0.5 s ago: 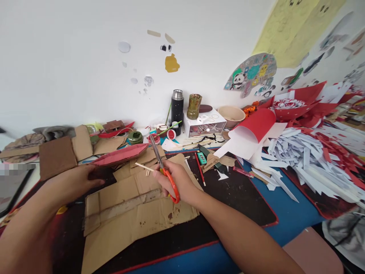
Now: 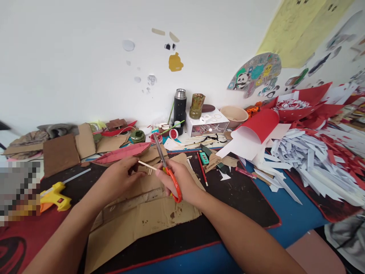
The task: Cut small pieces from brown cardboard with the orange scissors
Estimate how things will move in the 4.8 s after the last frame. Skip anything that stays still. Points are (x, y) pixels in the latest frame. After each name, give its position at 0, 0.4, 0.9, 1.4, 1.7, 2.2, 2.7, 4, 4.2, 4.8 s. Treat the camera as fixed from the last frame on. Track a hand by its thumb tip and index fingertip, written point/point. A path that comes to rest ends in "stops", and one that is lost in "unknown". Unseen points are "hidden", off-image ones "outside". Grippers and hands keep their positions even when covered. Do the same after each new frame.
orange-handled scissors: (167, 169) (166, 170) (161, 176) (167, 168) stops
thin wooden stick: (148, 166) (147, 167) (143, 176) (152, 171) stops
left hand: (143, 172)/(142, 171) (149, 174)/(149, 173) (141, 161)/(140, 159) (153, 169)/(155, 169) (155, 168)/(153, 165) (154, 172)/(153, 170) (154, 174)/(157, 167) (154, 171)/(159, 164) (153, 171)/(158, 163) (154, 171)/(159, 166)
right hand: (151, 175)/(156, 174) (150, 176)/(155, 173) (148, 182)/(154, 181) (152, 172)/(155, 170) (153, 170)/(156, 168) (151, 174)/(156, 170) (151, 173)/(158, 171) (153, 169)/(160, 168) (152, 168)/(159, 168) (154, 170)/(157, 169)

